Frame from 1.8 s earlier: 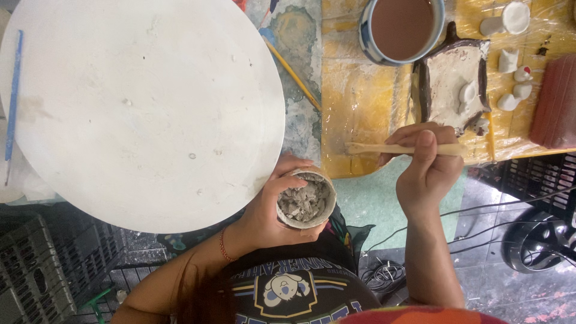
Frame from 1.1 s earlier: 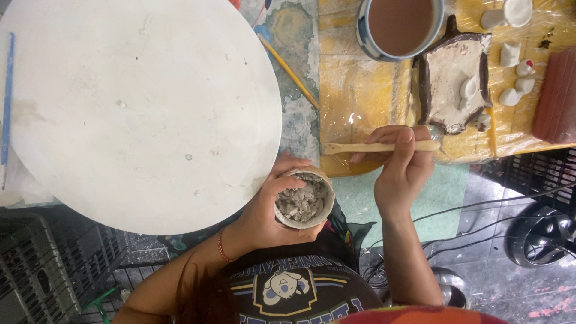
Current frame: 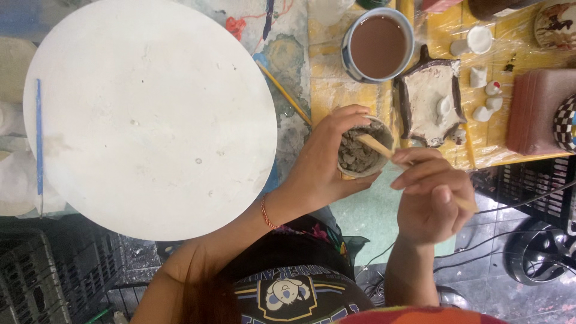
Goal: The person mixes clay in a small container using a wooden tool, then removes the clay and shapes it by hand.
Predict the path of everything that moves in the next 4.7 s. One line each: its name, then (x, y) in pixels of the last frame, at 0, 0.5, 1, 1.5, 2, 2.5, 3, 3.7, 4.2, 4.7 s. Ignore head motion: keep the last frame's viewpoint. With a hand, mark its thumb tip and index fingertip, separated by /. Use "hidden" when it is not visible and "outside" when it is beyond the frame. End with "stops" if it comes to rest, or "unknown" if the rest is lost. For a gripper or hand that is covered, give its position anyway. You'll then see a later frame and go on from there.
small cup of gray clay: (364, 148) (363, 135) (361, 131) (362, 132) (361, 133) (360, 135) stops
wooden modeling tool: (409, 167) (386, 142) (369, 125) (404, 141) (363, 135) (377, 148) (385, 146) (374, 146) (364, 142) (375, 144)
left hand: (376, 181)/(366, 121) (380, 171)/(364, 102) (378, 163)/(366, 95) (381, 160)/(367, 95) (375, 160)/(365, 97) (377, 160)/(366, 98) (378, 161)/(367, 100) (375, 163)/(365, 102) (375, 163)/(365, 100) (377, 167)/(367, 101)
right hand: (445, 188)/(418, 188) (480, 172)/(433, 186) (431, 125)/(413, 157) (521, 189)/(457, 196) (424, 140)/(408, 168) (465, 164)/(433, 190) (500, 174)/(443, 184) (473, 124)/(432, 160) (436, 158)/(411, 179) (466, 147)/(431, 171)

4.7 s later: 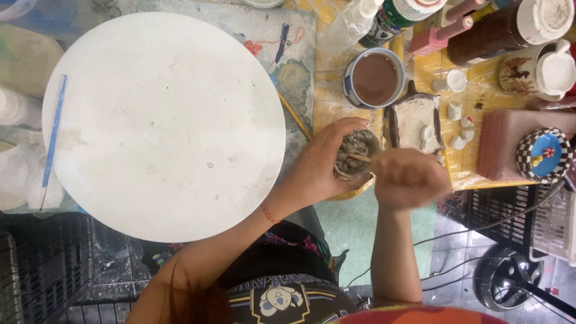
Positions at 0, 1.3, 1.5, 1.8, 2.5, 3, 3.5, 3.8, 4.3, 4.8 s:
small cup of gray clay: (356, 154) (356, 151) (357, 148) (365, 146) (352, 174) stops
wooden modeling tool: (367, 160) (354, 172) (347, 170) (355, 169) (361, 187) (337, 178) (359, 179) (345, 171) (346, 175) (352, 180)
left hand: (370, 180)/(364, 122) (368, 182)/(361, 121) (361, 176)/(360, 122) (366, 176)/(370, 120) (346, 206)/(371, 136) (358, 207)/(360, 139) (352, 201)/(358, 143) (353, 205)/(355, 151) (356, 204)/(358, 146) (357, 203)/(349, 155)
right hand: (444, 165)/(415, 185) (424, 177)/(398, 195) (394, 207)/(380, 208) (427, 191)/(393, 199) (436, 216)/(410, 226) (367, 210)/(369, 214) (418, 225)/(399, 226) (382, 213)/(377, 216) (407, 221)/(384, 218) (410, 213)/(387, 227)

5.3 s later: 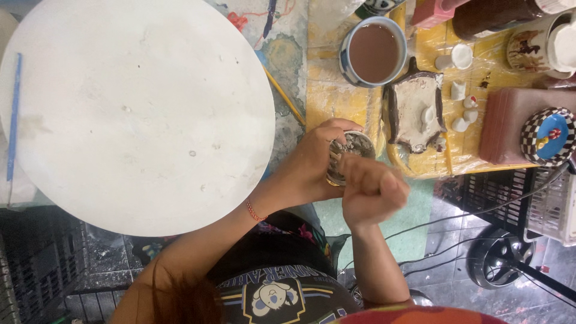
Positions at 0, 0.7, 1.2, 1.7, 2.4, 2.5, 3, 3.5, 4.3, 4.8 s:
wooden modeling tool: (340, 157) (345, 151) (369, 165) (352, 161) (365, 166) (364, 163) (358, 155) (364, 158) (374, 166) (367, 153)
left hand: (357, 186)/(344, 143) (357, 188)/(357, 124) (359, 188)/(355, 121) (360, 185)/(355, 122) (362, 189)/(357, 124) (362, 190)/(357, 124) (360, 190)/(355, 124) (357, 188)/(355, 123) (361, 183)/(357, 120) (362, 187)/(365, 117)
right hand: (393, 177)/(375, 195) (388, 175)/(380, 191) (397, 234)/(380, 229) (365, 221)/(361, 219) (369, 228)/(366, 223) (366, 222)/(362, 219) (382, 206)/(372, 210) (419, 210)/(395, 214) (382, 226)/(372, 223) (392, 206)/(373, 207)

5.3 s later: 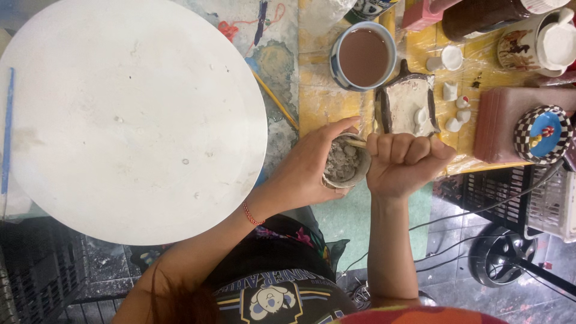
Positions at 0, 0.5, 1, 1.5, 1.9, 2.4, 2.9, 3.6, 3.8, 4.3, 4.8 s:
wooden modeling tool: (363, 144) (372, 163) (347, 166) (357, 184) (340, 181) (351, 181) (326, 171) (353, 177) (348, 173) (335, 165) (348, 176)
right hand: (443, 137)/(413, 165) (474, 168)/(437, 188) (398, 186)/(386, 199) (438, 242)/(410, 238) (401, 216)/(389, 220) (432, 234)/(386, 230) (364, 207)/(346, 215) (431, 226)/(390, 227) (426, 212)/(388, 221) (394, 177)/(375, 197) (434, 205)/(395, 217)

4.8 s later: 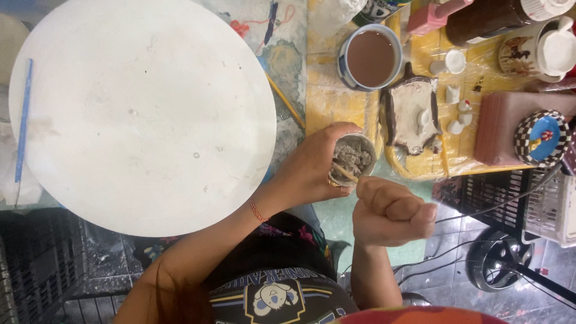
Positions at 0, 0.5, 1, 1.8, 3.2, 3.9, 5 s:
wooden modeling tool: (352, 177) (339, 167) (387, 187) (365, 178) (372, 152) (375, 160) (391, 192)
left hand: (353, 187)/(353, 126) (357, 186)/(352, 127) (356, 187)/(357, 127) (363, 186)/(357, 127) (357, 187)/(357, 112) (357, 192)/(357, 118) (357, 186)/(360, 121)
right hand: (436, 207)/(398, 219) (396, 199)/(368, 210) (477, 252)/(424, 242) (451, 222)/(412, 226) (456, 148)/(426, 172) (468, 187)/(417, 197) (507, 251)/(443, 248)

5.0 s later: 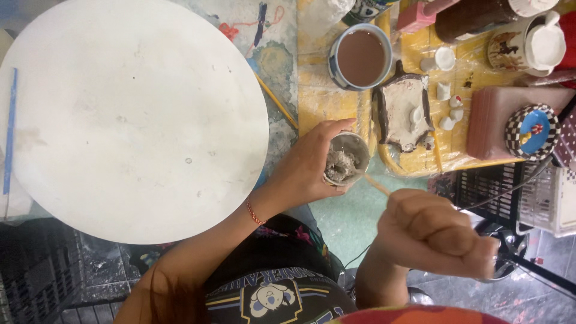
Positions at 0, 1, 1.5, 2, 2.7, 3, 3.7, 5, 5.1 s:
wooden modeling tool: (383, 190) (370, 186) (346, 169) (342, 157) (367, 178) (360, 170) (358, 158) (365, 155) (364, 157)
right hand: (498, 246)/(436, 244) (470, 221)/(425, 231) (406, 188)/(379, 205) (400, 167)/(386, 192) (453, 213)/(415, 224) (424, 181)/(393, 197) (355, 218)/(371, 210) (427, 111)/(417, 150) (426, 111)/(417, 150)

